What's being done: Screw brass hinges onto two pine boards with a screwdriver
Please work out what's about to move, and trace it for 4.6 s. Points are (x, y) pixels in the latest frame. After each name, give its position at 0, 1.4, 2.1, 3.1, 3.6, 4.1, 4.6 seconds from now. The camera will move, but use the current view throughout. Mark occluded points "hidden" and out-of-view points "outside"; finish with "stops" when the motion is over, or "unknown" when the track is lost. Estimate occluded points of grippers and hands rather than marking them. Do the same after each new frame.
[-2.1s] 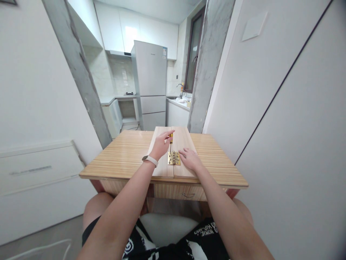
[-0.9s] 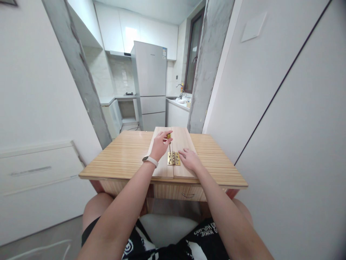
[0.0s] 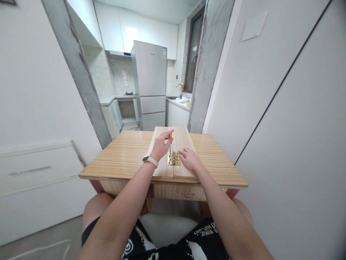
yellow and black screwdriver: (170, 142) (171, 142) (170, 143) (170, 142) (170, 143) (168, 142) (159, 153)

